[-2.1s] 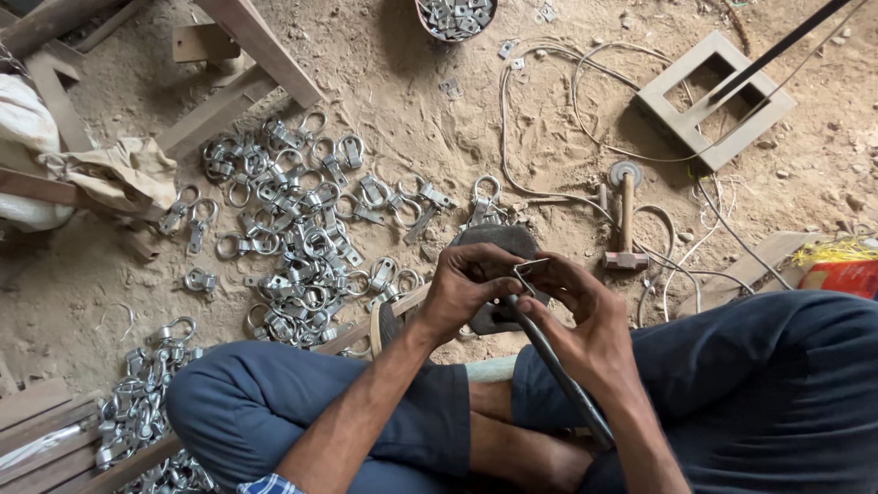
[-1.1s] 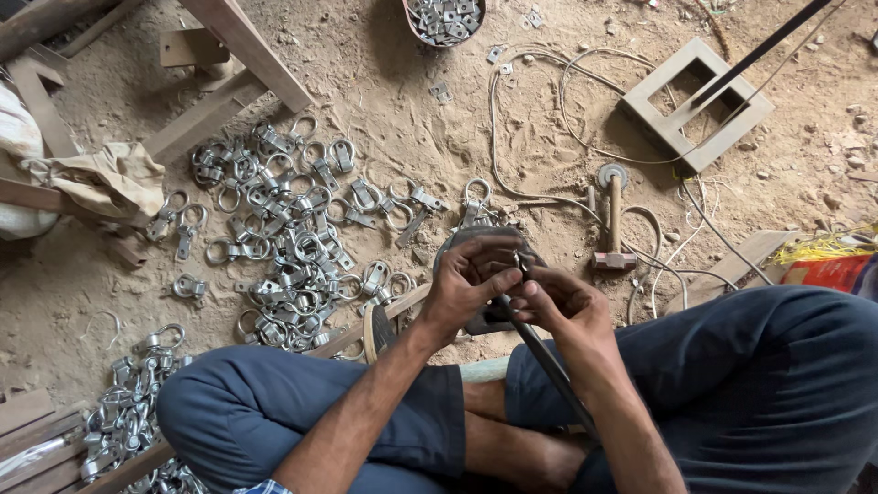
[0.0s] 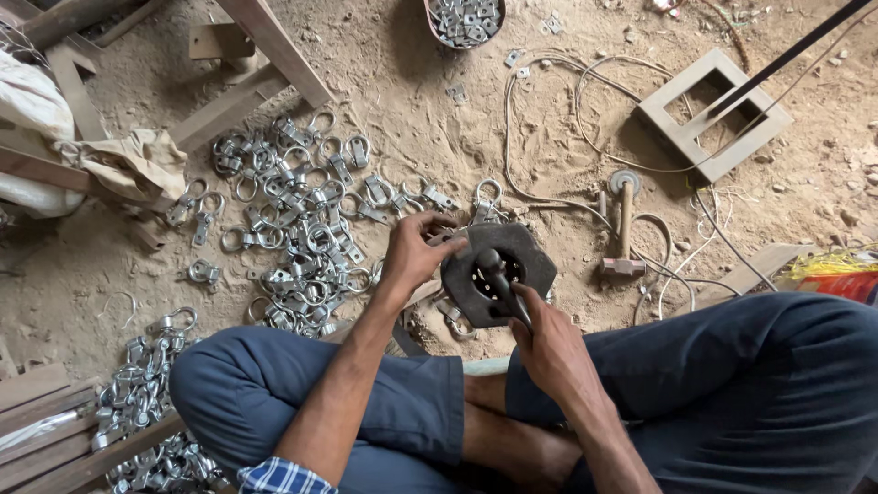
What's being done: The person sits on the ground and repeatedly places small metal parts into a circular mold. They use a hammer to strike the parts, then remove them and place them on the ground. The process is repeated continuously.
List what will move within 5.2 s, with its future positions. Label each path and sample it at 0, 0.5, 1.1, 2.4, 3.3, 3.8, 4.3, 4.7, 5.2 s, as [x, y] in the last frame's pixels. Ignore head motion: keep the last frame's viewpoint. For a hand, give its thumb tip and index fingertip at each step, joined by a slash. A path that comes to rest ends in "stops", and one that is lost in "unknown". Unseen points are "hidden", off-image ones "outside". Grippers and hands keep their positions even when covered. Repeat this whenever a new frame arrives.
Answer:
dark steel hammer with metal handle: [519, 307] [519, 300] [494, 293] [490, 300] [523, 302] [490, 312] [529, 328] [538, 338] [546, 330]
small bent metal bracket with hole: [458, 242] [473, 246] [473, 246] [473, 246] [476, 247] [466, 244] [456, 242] [434, 231] hidden
left hand: [461, 244]/[454, 227] [462, 233]/[455, 228] [443, 224]/[443, 223] [436, 222]/[433, 204] [482, 245]/[462, 227] [426, 218]/[422, 217] [472, 245]/[453, 236] [431, 227]/[433, 212] [426, 236]/[427, 242]
right hand: [510, 321]/[517, 286] [520, 314]/[518, 266] [506, 304]/[504, 258] [501, 305]/[496, 259] [531, 305]/[537, 264] [506, 317]/[498, 275] [533, 326]/[535, 285] [529, 349]/[532, 312] [527, 351]/[541, 301]

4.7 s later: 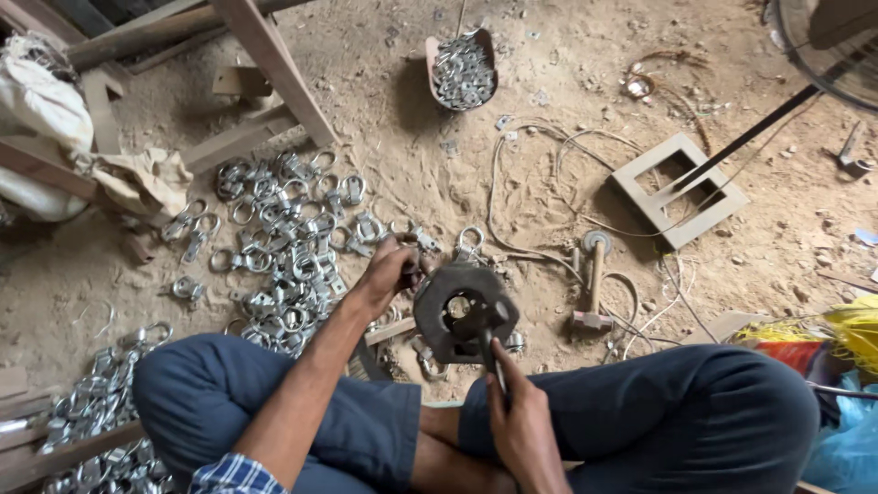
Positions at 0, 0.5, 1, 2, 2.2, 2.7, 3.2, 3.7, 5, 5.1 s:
hexagonal iron mold block: [465, 312] [465, 312] [465, 312] [465, 312] [465, 312] [477, 313] [466, 297] [433, 293] [457, 276] [457, 276]
left hand: [413, 256]/[416, 243] [412, 267]/[413, 273] [420, 301]/[414, 305] [447, 150]/[432, 142] [434, 210]/[419, 218] [459, 278]/[444, 264] [438, 269]/[436, 259] [402, 255]/[408, 255] [395, 219]/[392, 201] [395, 217]/[391, 197]
right hand: [492, 377]/[498, 343] [491, 380]/[508, 333] [493, 380]/[510, 330] [487, 379]/[499, 328] [481, 388]/[490, 331] [485, 346]/[531, 316] [532, 329]/[511, 308] [584, 418]/[596, 356] outside outside

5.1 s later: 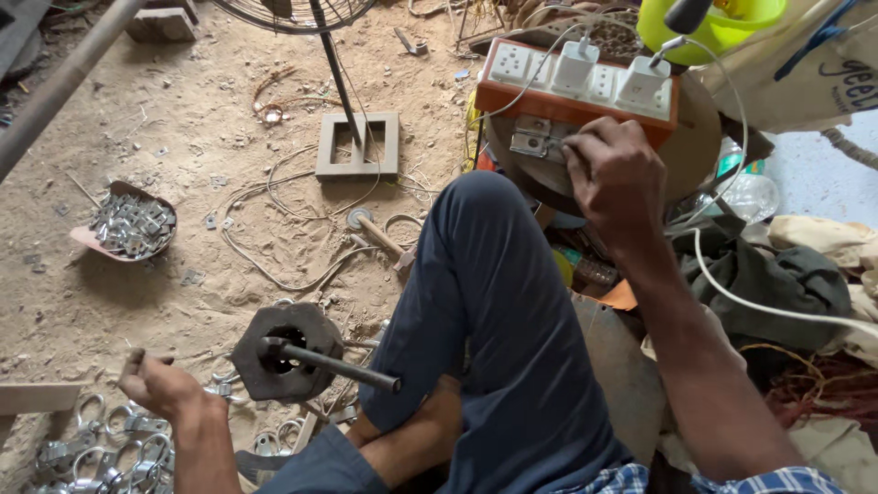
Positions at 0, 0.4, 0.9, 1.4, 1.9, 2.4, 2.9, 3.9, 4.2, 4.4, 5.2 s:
dark steel hammer with metal handle: [327, 362] [327, 362] [327, 362] [301, 380] [285, 361] [292, 356] [280, 355] [296, 350] [296, 343] [302, 349] [328, 318]
small shiny metal bracket plate: [561, 150] [262, 198] [207, 341] [251, 373] [262, 379] [280, 376] hidden hidden hidden hidden hidden
short steel chisel punch: hidden hidden hidden hidden hidden hidden hidden hidden hidden outside [245, 386]
left hand: [159, 362]/[139, 352] [151, 294]/[144, 275] [207, 351]/[197, 344] [258, 367]/[235, 346] [271, 375]/[245, 351] [289, 373]/[268, 366] [392, 488]/outside [398, 476]/[398, 471] outside/[392, 479] outside [253, 383]/[224, 364]
right hand: [565, 147]/[569, 141] [273, 191]/[268, 186] [251, 340]/[227, 321] [302, 373]/[303, 352] [292, 361]/[285, 346] [297, 358]/[290, 346] [300, 360]/[293, 343] [308, 366]/[286, 336] [309, 360]/[292, 341] [314, 361]/[293, 340] [281, 391]/[252, 363]

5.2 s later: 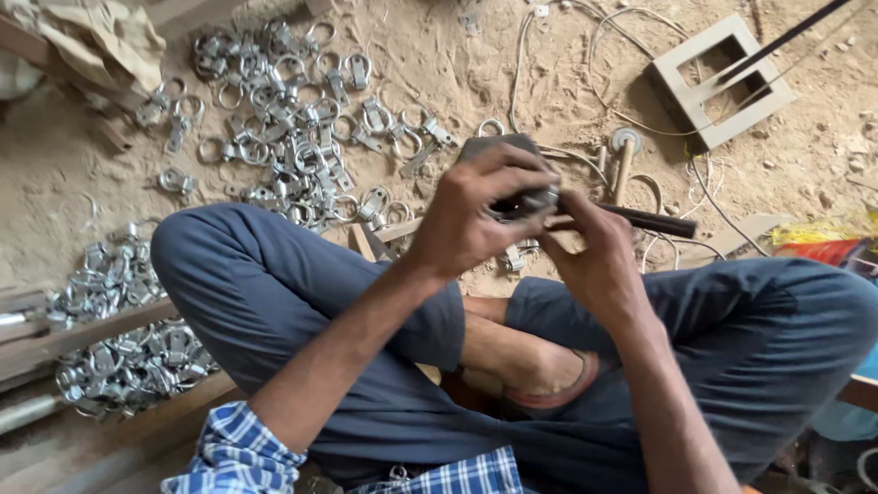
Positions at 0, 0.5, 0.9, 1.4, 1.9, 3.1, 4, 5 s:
short steel chisel punch: [528, 203] [575, 214] [567, 213] [582, 230] [554, 210] [541, 233] [526, 225] [521, 216]
left hand: [549, 214]/[557, 175] [512, 224]/[507, 211] [512, 224]/[503, 218] [507, 215]/[503, 211] [500, 205]/[503, 205] [495, 196]/[499, 201] [493, 194]/[494, 203] [516, 220]/[530, 195]
right hand: [533, 235]/[541, 189] [560, 228]/[571, 199] [553, 231]/[615, 177] [559, 224]/[591, 214] [544, 204]/[568, 190] [533, 237]/[544, 227] [520, 230]/[531, 215] [509, 229]/[553, 150]

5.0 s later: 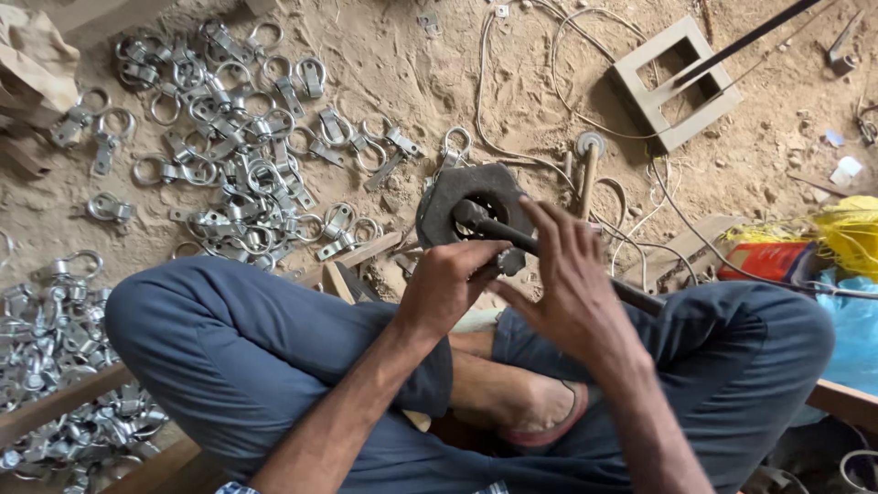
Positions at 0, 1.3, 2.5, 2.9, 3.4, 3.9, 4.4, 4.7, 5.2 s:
dark steel hammer with metal handle: [549, 252] [649, 366] [593, 333] [607, 330] [603, 330] [603, 328] [604, 328] [601, 326] [668, 375]
short steel chisel punch: [502, 263] [502, 259] [480, 240] [480, 231] [482, 231] [489, 237] [493, 238] [496, 245] [498, 255]
left hand: [497, 268]/[510, 242] [508, 273]/[510, 245] [505, 251]/[496, 227] [503, 246]/[497, 227] [502, 248]/[495, 229] [505, 254]/[500, 232] [506, 256]/[503, 233] [502, 257]/[507, 233] [505, 271]/[507, 242]
right hand: [493, 285]/[534, 201] [617, 377]/[624, 366] [604, 370]/[607, 357] [612, 364]/[609, 357] [610, 364]/[608, 355] [609, 364]/[611, 358] [608, 364]/[609, 356] [608, 363]/[610, 353] [636, 393]/[643, 378]

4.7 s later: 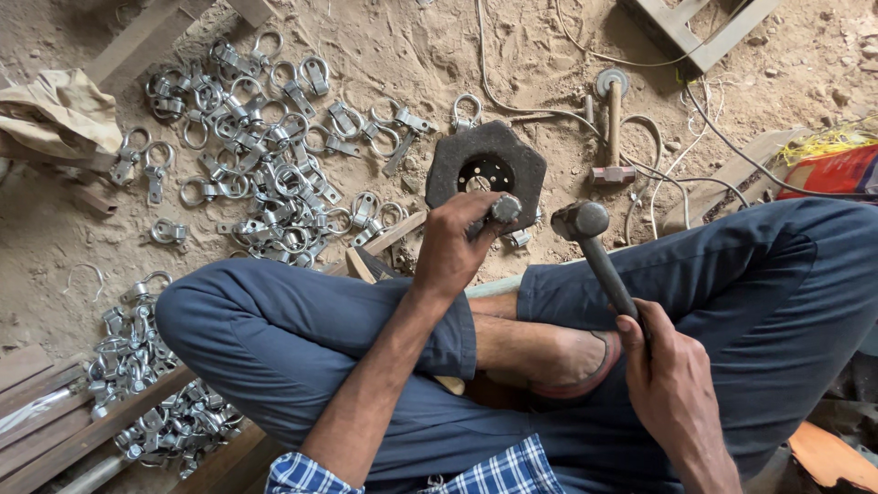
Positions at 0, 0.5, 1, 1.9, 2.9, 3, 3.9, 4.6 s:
dark steel hammer with metal handle: [610, 280] [675, 319] [654, 321] [611, 294] [580, 280] [593, 272] [733, 297] [575, 270]
short steel chisel punch: [498, 213] [503, 222] [505, 219] [504, 234] [501, 223] [507, 218] [516, 213] [498, 210]
left hand: [506, 224]/[507, 199] [512, 237]/[509, 208] [514, 238]/[508, 208] [520, 242]/[511, 215] [532, 234]/[512, 211] [534, 243]/[514, 220] [537, 241]/[518, 221] [522, 230]/[515, 207]
right hand: [622, 316]/[626, 306] [644, 343]/[653, 327] [631, 344]/[642, 326] [624, 327]/[632, 313] [592, 319]/[607, 319] [608, 311]/[624, 305] [652, 307]/[653, 301] [585, 318]/[603, 310]

